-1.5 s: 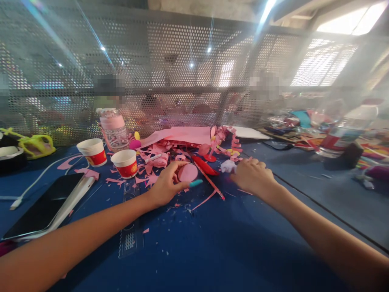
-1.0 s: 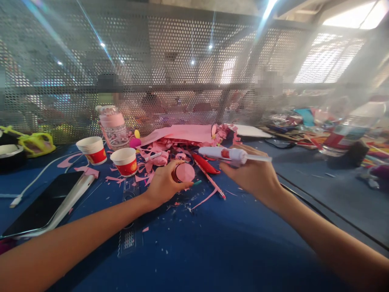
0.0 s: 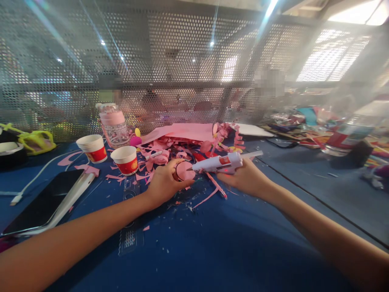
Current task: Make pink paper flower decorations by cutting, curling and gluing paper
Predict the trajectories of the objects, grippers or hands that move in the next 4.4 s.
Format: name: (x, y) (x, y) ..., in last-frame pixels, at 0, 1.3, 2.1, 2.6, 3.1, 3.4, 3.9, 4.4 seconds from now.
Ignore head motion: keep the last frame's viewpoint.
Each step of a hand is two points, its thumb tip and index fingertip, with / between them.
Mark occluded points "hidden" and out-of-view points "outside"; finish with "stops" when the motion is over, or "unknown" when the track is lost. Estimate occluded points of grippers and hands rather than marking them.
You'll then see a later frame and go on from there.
white hot glue gun: (221, 163) (221, 163) (229, 170) (246, 182) stops
pink paper disc: (185, 171) (186, 171) (171, 159) (184, 168) (188, 176) (186, 170) (194, 178) (196, 186)
curled pink paper flower: (211, 145) (211, 145) (211, 145) (211, 145) (211, 145) (211, 143) (221, 146) (215, 153)
left hand: (194, 180)/(184, 161) (194, 180)/(186, 162) (179, 157)/(170, 152) (189, 175)/(179, 154) (194, 190)/(186, 160) (192, 180)/(183, 157) (198, 191)/(196, 168) (199, 201)/(199, 176)
right hand: (219, 173)/(216, 174) (218, 172)/(214, 173) (239, 176)/(241, 167) unknown

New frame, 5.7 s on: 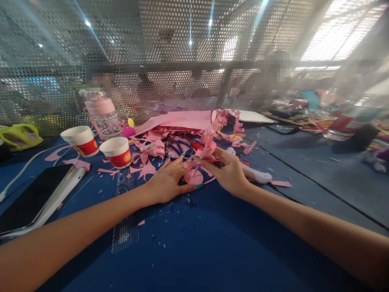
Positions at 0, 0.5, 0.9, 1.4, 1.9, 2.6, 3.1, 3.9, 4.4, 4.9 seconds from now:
left hand: (196, 188)/(197, 167) (195, 187)/(197, 166) (195, 188)/(196, 169) (196, 187)/(195, 169) (196, 188)/(193, 170) (197, 187)/(192, 176) (196, 187)/(193, 174) (196, 187)/(194, 162) (196, 187)/(193, 174) (196, 187)/(192, 176)
right hand: (198, 161)/(198, 155) (197, 160)/(196, 156) (195, 160)/(193, 153) (197, 159)/(196, 156) (194, 162)/(197, 155) (191, 165)/(196, 166) (192, 165)/(197, 166) (196, 162)/(194, 163) (194, 163)/(194, 166) (194, 163)/(199, 169)

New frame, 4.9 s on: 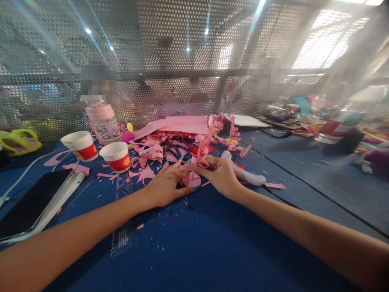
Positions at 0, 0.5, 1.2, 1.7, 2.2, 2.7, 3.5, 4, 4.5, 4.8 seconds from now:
right hand: (191, 167)/(196, 173) (191, 167)/(200, 174) (190, 167)/(196, 174) (191, 167)/(195, 174) (190, 169)/(190, 170) (191, 167)/(192, 170) (192, 168)/(194, 166) (193, 165)/(192, 164) (193, 164)/(196, 165) (193, 166)/(196, 158)

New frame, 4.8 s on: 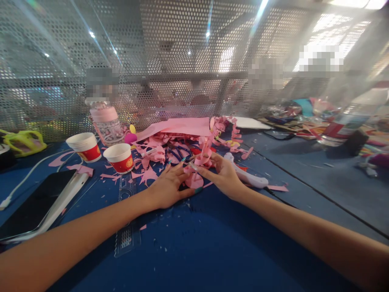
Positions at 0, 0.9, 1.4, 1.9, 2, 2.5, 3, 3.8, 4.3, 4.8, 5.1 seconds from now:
pink paper disc: (194, 181) (194, 181) (194, 181) (194, 180) (194, 180) (194, 181) (195, 175) (209, 146) (198, 167) stops
curled pink paper flower: (204, 155) (202, 155) (202, 154) (202, 155) (202, 155) (201, 156) (209, 155) (221, 142) (220, 152) (219, 156) (221, 156)
left hand: (196, 192)/(193, 176) (196, 192)/(194, 174) (196, 192)/(193, 174) (196, 192)/(194, 176) (196, 192)/(195, 175) (196, 192)/(196, 176) (196, 189)/(191, 162) (173, 154)/(188, 156) (174, 155)/(198, 165) stops
right hand: (195, 168)/(198, 160) (193, 165)/(196, 170) (192, 165)/(198, 172) (193, 166)/(195, 168) (192, 168)/(194, 169) (190, 170)/(188, 171) (196, 169)/(196, 169) (208, 152)/(205, 150) (202, 160)/(202, 157) (199, 167)/(197, 164) (201, 166)/(198, 164)

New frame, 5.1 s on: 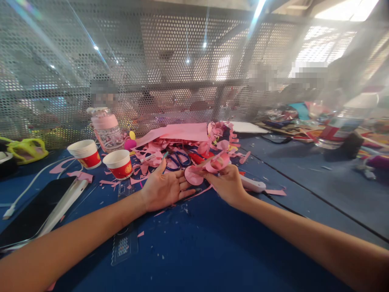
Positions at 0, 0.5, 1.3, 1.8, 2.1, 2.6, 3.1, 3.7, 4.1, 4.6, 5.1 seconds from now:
pink paper disc: (194, 174) (195, 173) (196, 172) (205, 150) (206, 148) (213, 145) (214, 145) (214, 145) (213, 146) (211, 147) (209, 147)
curled pink paper flower: (216, 161) (215, 160) (216, 159) (225, 144) (227, 142) (230, 141) (229, 141) (229, 141) (227, 141) stops
left hand: (171, 159)/(196, 169) (171, 159)/(196, 169) (173, 159)/(197, 169) (173, 162)/(195, 169) (174, 161)/(196, 169) (173, 160)/(197, 170) (175, 160)/(197, 170) (187, 188)/(196, 174) (187, 182)/(190, 175) (181, 182)/(186, 179) (178, 178)/(180, 174)
right hand: (197, 171)/(195, 169) (198, 170)/(197, 167) (199, 166)/(197, 163) (207, 153)/(206, 147) (210, 150)/(209, 145) (213, 148)/(214, 148) (213, 148)/(214, 147) (212, 149)/(213, 148) (212, 150)/(212, 149) stops

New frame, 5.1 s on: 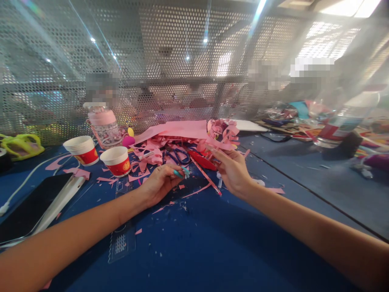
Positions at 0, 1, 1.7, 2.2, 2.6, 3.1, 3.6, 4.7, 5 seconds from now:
pink paper disc: (209, 144) (209, 145) (209, 145) (209, 146) (209, 145) (207, 146) (196, 170) stops
curled pink paper flower: (225, 140) (224, 140) (224, 139) (224, 140) (224, 139) (224, 140) (217, 153) (218, 152) (212, 156)
left hand: (177, 175)/(180, 172) (183, 176)/(179, 170) (182, 174)/(178, 171) (182, 174)/(178, 171) (183, 176)/(180, 174) (185, 186)/(188, 162) (174, 186)/(191, 169) stops
right hand: (210, 149)/(210, 147) (208, 150)/(209, 147) (208, 150)/(210, 149) (207, 150)/(209, 147) (207, 150)/(208, 148) (209, 149)/(210, 148) (198, 165)/(197, 159) (199, 162)/(197, 158) (196, 165)/(196, 161)

